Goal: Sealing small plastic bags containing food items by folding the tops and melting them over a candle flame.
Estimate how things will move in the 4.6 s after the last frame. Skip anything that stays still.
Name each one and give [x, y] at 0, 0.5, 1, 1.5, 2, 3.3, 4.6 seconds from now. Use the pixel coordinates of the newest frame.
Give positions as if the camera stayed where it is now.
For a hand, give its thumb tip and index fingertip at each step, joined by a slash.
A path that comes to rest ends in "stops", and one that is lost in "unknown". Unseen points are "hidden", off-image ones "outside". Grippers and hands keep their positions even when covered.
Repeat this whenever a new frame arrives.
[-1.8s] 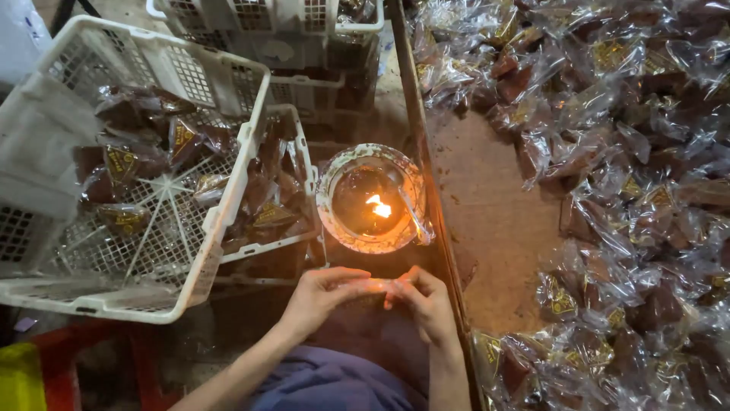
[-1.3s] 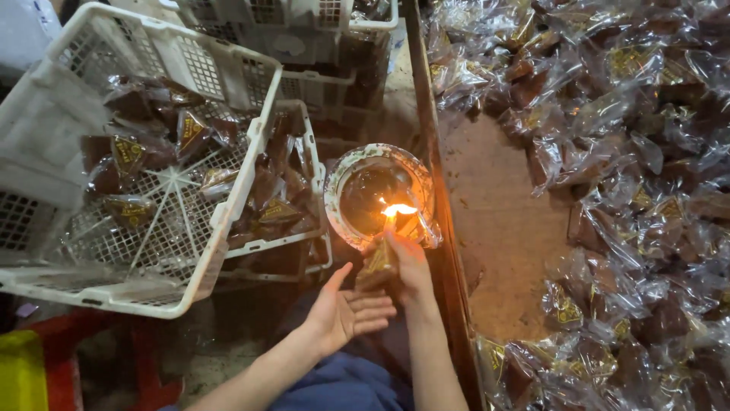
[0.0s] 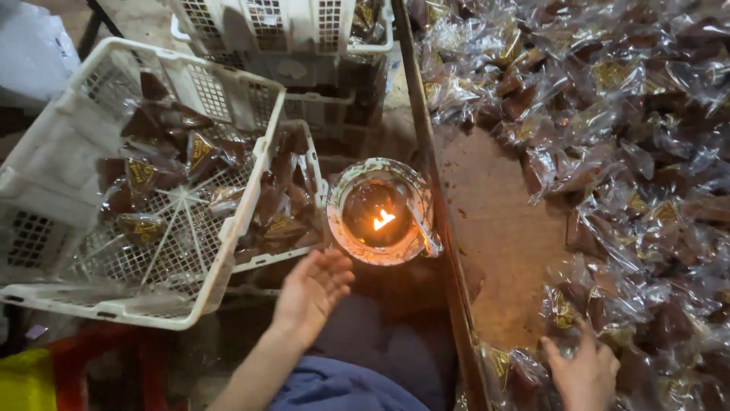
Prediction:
bagged brown triangular snack: hidden [580, 342] [589, 344] [583, 349] [409, 334] [403, 362] [361, 297]
left hand: [318, 255]/[339, 255] [360, 270]/[375, 280] [395, 302]/[408, 318] [411, 312]/[409, 296] [406, 364]/[426, 316] [401, 358]/[384, 369] [356, 281]/[365, 281]
right hand: [546, 338]/[583, 322] [546, 340]/[585, 323] [566, 337]/[609, 338] [568, 369]/[569, 340] [420, 315]/[422, 313] [407, 323]/[391, 329] [371, 262]/[362, 268]

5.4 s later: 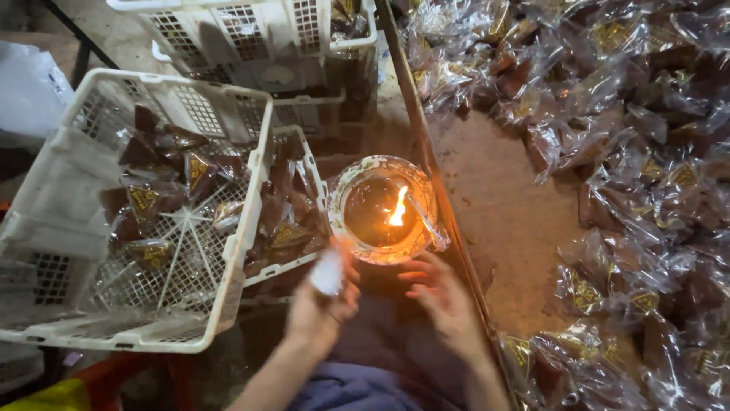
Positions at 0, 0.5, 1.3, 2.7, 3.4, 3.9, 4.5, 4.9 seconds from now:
bagged brown triangular snack: [328, 274] [188, 173] stops
bagged brown triangular snack: hidden hidden [593, 270] [418, 326] [424, 326] [411, 341] [393, 289] [371, 288]
bagged brown triangular snack: [582, 291] [567, 287] [529, 326] stops
left hand: [330, 269]/[352, 259] [344, 271]/[374, 280] [402, 307]/[416, 323] [420, 319]/[415, 323] [425, 331]/[435, 329] [416, 346]/[414, 353] [385, 285]/[397, 279] [363, 269]/[380, 268]
right hand: [416, 290]/[418, 254] [553, 296]/[587, 280] [563, 282]/[588, 282] [445, 288]/[454, 294] [430, 318]/[426, 299] [441, 333]/[421, 311] [408, 291]/[394, 275] [372, 306]/[377, 319]

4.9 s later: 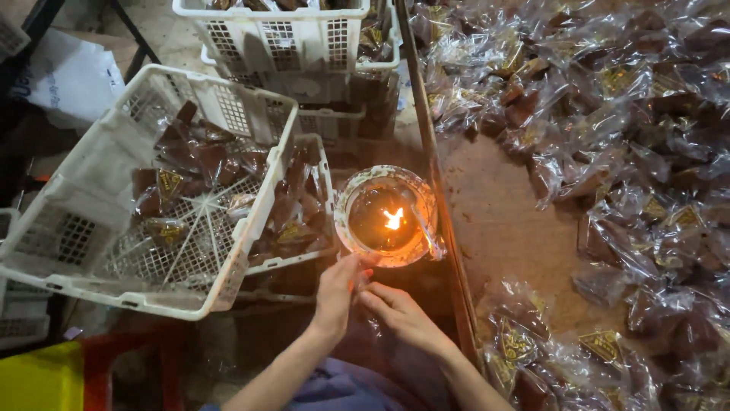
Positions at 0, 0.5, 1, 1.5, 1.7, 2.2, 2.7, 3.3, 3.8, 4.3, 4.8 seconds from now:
bagged brown triangular snack: [363, 285] [385, 273] [231, 183] [195, 219] stops
bagged brown triangular snack: [517, 307] [517, 307] [517, 307] [517, 307] [516, 314] [449, 305] [435, 312] [433, 355] [428, 359] [414, 330] [403, 305]
left hand: [357, 262]/[373, 263] [368, 281]/[385, 285] [262, 222]/[301, 208] [370, 275]/[388, 287] [396, 289]/[411, 304] [434, 315]/[441, 297] [417, 314]/[409, 284] [414, 333]/[399, 349] [417, 358]/[417, 363] [403, 320]/[403, 312] [393, 303]/[407, 304]
right hand: [361, 297]/[364, 310] [386, 254]/[375, 261] [484, 286]/[491, 262] [531, 313]/[538, 269] [526, 320]/[514, 310] [456, 316]/[452, 304] [442, 304]/[444, 303] [449, 313]/[431, 325] [447, 315]/[429, 311] [439, 319]/[431, 319] [410, 294]/[390, 290]

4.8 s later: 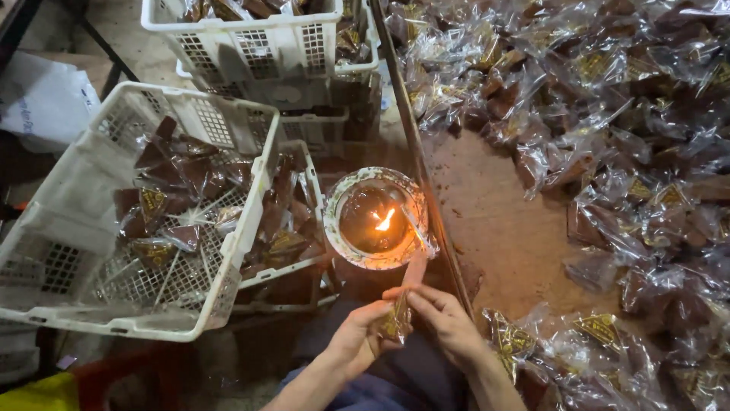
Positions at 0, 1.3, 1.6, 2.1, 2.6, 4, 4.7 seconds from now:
bagged brown triangular snack: [399, 311] [321, 273] [182, 192] stops
bagged brown triangular snack: [511, 338] [511, 338] [511, 338] [540, 310] [406, 295] [428, 311] [408, 326]
left hand: [391, 307]/[405, 306] [319, 265]/[328, 257] [295, 253]/[324, 249] [354, 273]/[370, 281] [390, 296]/[404, 300] [396, 319]/[394, 314] [398, 310]/[393, 308]
right hand: [407, 297]/[387, 295] [416, 297]/[421, 278] [518, 350]/[535, 313] [538, 335]/[551, 315] [428, 323]/[429, 326] [469, 287]/[466, 286] [425, 317]/[423, 310]

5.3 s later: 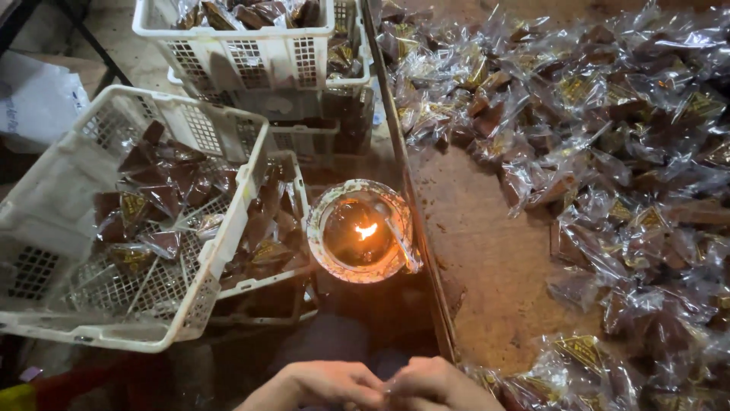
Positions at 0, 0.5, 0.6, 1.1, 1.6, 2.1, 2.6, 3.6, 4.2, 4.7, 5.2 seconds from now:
bagged brown triangular snack: [389, 396] [394, 391] [400, 382] [388, 353] [401, 338] [374, 331] [361, 286] [202, 212] [195, 214] stops
bagged brown triangular snack: [583, 353] [583, 353] [583, 353] [583, 353] [583, 353] [583, 353] [583, 353] [583, 353] [569, 343] [404, 337] [404, 319]
left hand: [385, 405]/outside [391, 382]/[391, 395] [396, 383]/[397, 395] [383, 362]/[393, 362] [379, 343]/[383, 335] [340, 318]/[358, 307] [305, 287]/[326, 283] [224, 260]/[270, 251] [330, 285]/[353, 307] [389, 346]/[392, 335] [389, 343]/[371, 289]
right hand: [390, 404]/[386, 403] [395, 367]/[391, 375] [409, 348]/[390, 345] [404, 354]/[389, 333] [418, 330]/[415, 313] [364, 302]/[361, 330] [355, 272]/[343, 280] [484, 332]/[486, 318] [567, 341]/[571, 344] [431, 309]/[428, 315] [408, 337]/[412, 367]

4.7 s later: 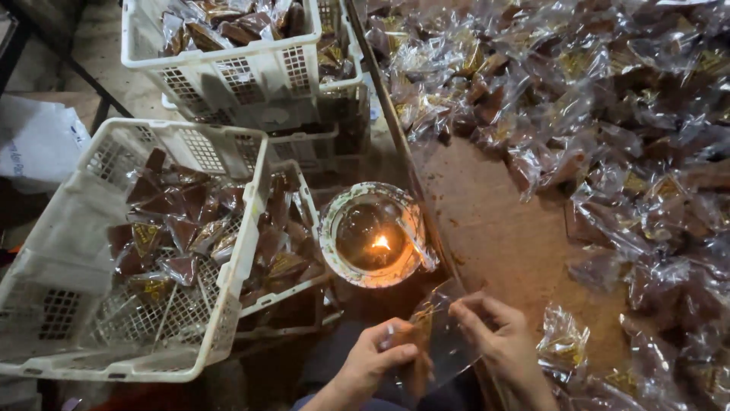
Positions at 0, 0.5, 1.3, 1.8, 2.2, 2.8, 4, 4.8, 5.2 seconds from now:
bagged brown triangular snack: [431, 339] [429, 321] [434, 378] [414, 362] [407, 370] [394, 348] [394, 351] [202, 237] [202, 237]
bagged brown triangular snack: [561, 346] [561, 346] [561, 346] [561, 346] [561, 346] [561, 346] [561, 346] [569, 348] [408, 333]
left hand: [417, 350]/[418, 337] [417, 346]/[392, 293] [422, 393]/[428, 392] [412, 376]/[420, 372] [408, 367]/[411, 368] [386, 344]/[400, 342] [384, 325]/[401, 325] [402, 321]/[426, 344] [426, 353]/[435, 331]
right hand: [455, 308]/[453, 314] [436, 339]/[443, 368] [429, 325]/[438, 349] [441, 339]/[438, 339] [431, 355]/[417, 345] [397, 329]/[374, 336] [391, 309]/[380, 289] [551, 351]/[560, 349] [428, 360]/[430, 320]

